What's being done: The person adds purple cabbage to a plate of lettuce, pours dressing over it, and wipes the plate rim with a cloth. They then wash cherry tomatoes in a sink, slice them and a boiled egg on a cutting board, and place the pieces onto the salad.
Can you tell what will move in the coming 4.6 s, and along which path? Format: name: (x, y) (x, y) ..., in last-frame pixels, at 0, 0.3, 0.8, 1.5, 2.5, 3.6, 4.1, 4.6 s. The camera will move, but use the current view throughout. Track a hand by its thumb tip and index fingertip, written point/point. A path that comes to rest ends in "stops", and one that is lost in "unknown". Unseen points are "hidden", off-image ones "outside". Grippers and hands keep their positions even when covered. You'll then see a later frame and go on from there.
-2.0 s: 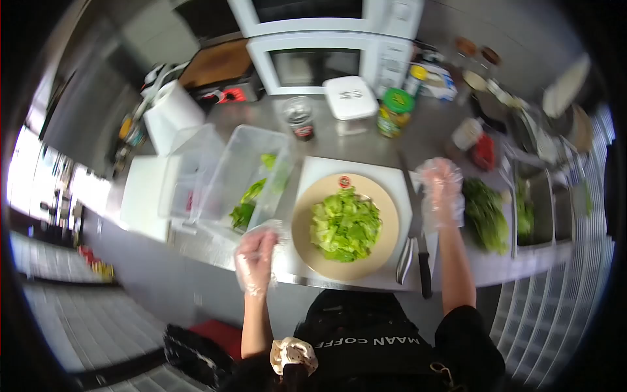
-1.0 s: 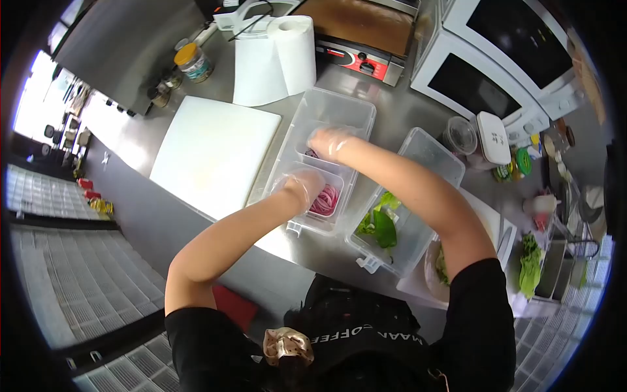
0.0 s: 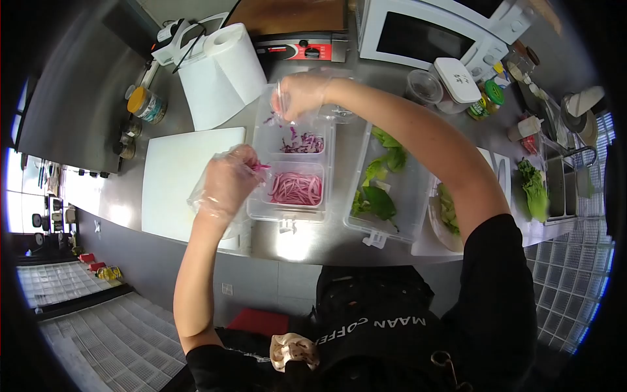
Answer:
shredded purple cabbage: (277, 116) (412, 100) (482, 208) (477, 202) (471, 188) stops
red onion slices: (258, 168) (351, 168) (466, 201) (457, 195) (450, 208) stops
left hand: (261, 172)/(252, 165) (354, 174)/(351, 163) (467, 211)/(464, 202) (462, 190)/(457, 190) (467, 230)/(473, 221) (448, 248)/(449, 242) (476, 202)/(474, 199) (506, 201)/(502, 198)
right hand: (293, 120)/(286, 113) (429, 108)/(422, 98) (496, 204)/(488, 187) (494, 206)/(491, 195) (497, 210)/(492, 204) (501, 232)/(501, 224) (526, 143)/(517, 126) (530, 124)/(543, 117)

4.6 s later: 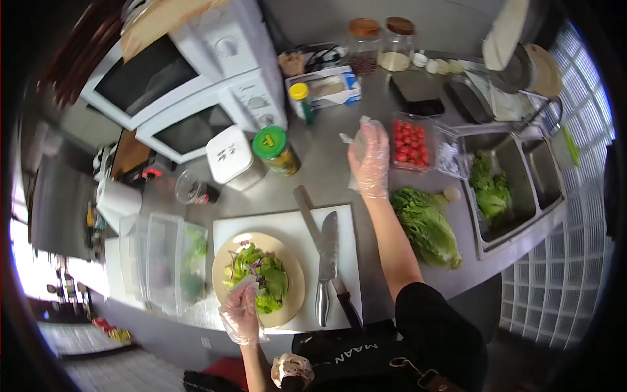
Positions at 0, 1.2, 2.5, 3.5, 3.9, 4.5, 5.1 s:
translucent squeeze bottle: (363, 145) (363, 344) (280, 341) (215, 309) (200, 313) (205, 321) (232, 318)
left hand: (251, 289)/(250, 285) (188, 333)/(192, 330) (282, 344)/(308, 341) (193, 334)/(201, 335) (199, 344)/(206, 343) (200, 343)/(210, 341) (232, 260)/(236, 256)
right hand: (355, 147)/(367, 122) (382, 349)/(446, 357) (276, 335)/(296, 331) (217, 305)/(243, 301) (207, 312)/(227, 301) (216, 326)/(237, 309) (236, 317)/(264, 308)

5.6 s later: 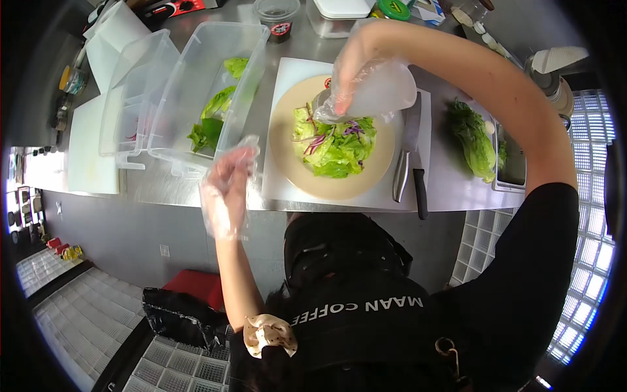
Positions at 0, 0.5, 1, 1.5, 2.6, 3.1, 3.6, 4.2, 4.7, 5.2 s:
translucent squeeze bottle: (372, 93) (377, 125) (424, 120) (410, 120) (444, 44) (439, 33) stops
white checked cloth: (558, 59) (558, 59) (558, 59) (558, 59) (558, 59) (558, 59) (558, 59) hidden (532, 174) (403, 249)
left hand: (243, 159)/(249, 153) (243, 241)/(243, 233) (271, 226)/(274, 219) (257, 225)/(260, 216) (322, 153)/(316, 142) (464, 155)/(462, 143) (399, 73)/(396, 64) (464, 93)/(433, 77) (527, 174)/(529, 161) (335, 247)/(349, 250)
right hand: (343, 114)/(349, 108) (343, 162)/(355, 147) (408, 134)/(406, 130) (399, 124)/(389, 124) (447, 53)/(465, 48) (469, 122)/(466, 116) (538, 138)/(539, 130) unknown

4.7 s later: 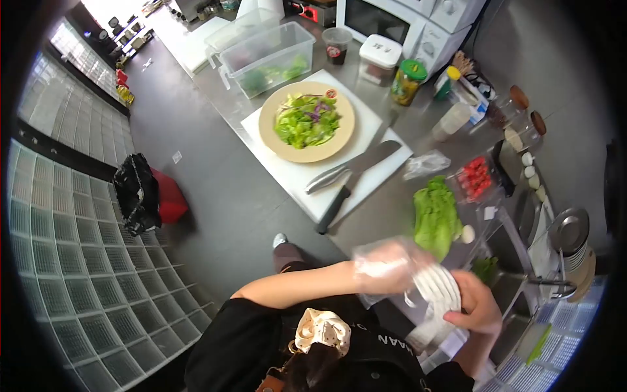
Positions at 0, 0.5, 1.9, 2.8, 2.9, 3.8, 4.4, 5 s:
white checked cloth: (436, 299) (240, 219) (266, 142) (290, 169) (282, 163) (356, 127) (354, 147) (353, 156)
left hand: (416, 281)/(432, 266) (214, 177)/(215, 181) (262, 98)/(268, 112) (262, 109)/(268, 115) (262, 110)/(267, 115) (262, 123)/(268, 127) stops
right hand: (448, 316)/(443, 276) (255, 204)/(250, 195) (249, 129)/(270, 126) (278, 155)/(297, 151) (273, 154)/(291, 145) (364, 111)/(348, 102) (359, 128)/(341, 122) (357, 133)/(340, 126)

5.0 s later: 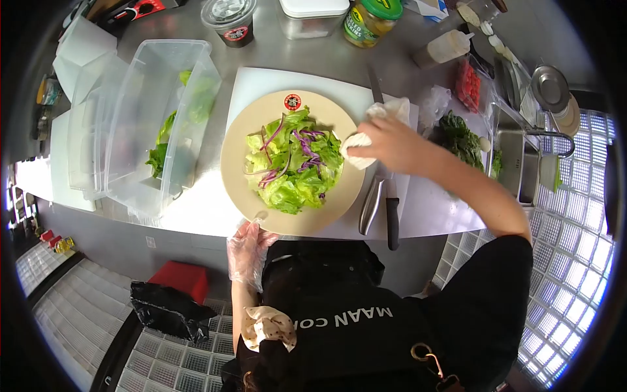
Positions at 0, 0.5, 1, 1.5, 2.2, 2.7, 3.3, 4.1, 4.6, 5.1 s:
white checked cloth: (359, 149) (338, 116) (239, 121) (270, 59) (455, 216) (436, 111) stops
steel-handled chef's knife: (376, 188) (376, 188) (376, 188) (376, 188) (376, 188) (376, 188) (367, 201) (399, 201) stops
long black-handled knife: (391, 184) (391, 184) (391, 184) (391, 184) (391, 184) (391, 184) (409, 189) stops
handful of cherry tomatoes: hidden hidden hidden hidden hidden hidden hidden (478, 124) (516, 186) (499, 185)
left hand: (254, 223)/(260, 215) (255, 224)/(261, 214) (250, 221)/(258, 211) (261, 222)/(257, 203) (244, 194)/(244, 180) (300, 251)/(300, 241) (358, 240)/(343, 233) (433, 231)/(428, 223) (520, 189)/(516, 181) (505, 176)/(501, 172)
right hand: (377, 148)/(350, 151) (349, 109)/(325, 123) (228, 145)/(220, 162) (280, 53)/(262, 56) (481, 245)/(495, 234) (441, 208)/(451, 194) (414, 256)/(428, 243) (478, 127)/(480, 123) (520, 189)/(519, 185) (513, 152)/(512, 145)

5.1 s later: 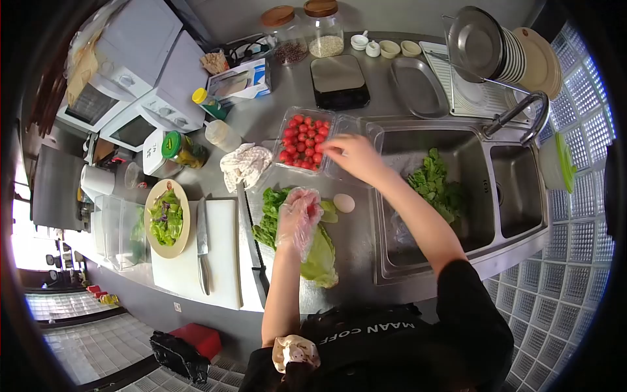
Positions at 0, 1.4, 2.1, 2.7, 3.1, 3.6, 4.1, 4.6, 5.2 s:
handful of cherry tomatoes: (311, 209) (273, 200) (301, 193) (259, 203) (259, 205) (266, 203) (253, 205) (263, 209) (428, 210)
left hand: (313, 194)/(309, 191) (265, 182)/(276, 184) (298, 173)/(305, 178) (249, 194)/(257, 188) (255, 192)/(261, 190) (264, 187)/(267, 183) (244, 194)/(252, 190) (254, 194)/(264, 190) (427, 184)/(435, 195)
right hand: (328, 156)/(325, 149) (281, 143)/(281, 135) (406, 175)/(407, 164) (306, 138)/(301, 138) (309, 164)/(306, 158) (297, 148)/(299, 148) (296, 159)/(302, 153) (300, 155)/(300, 160) (483, 185)/(480, 180)

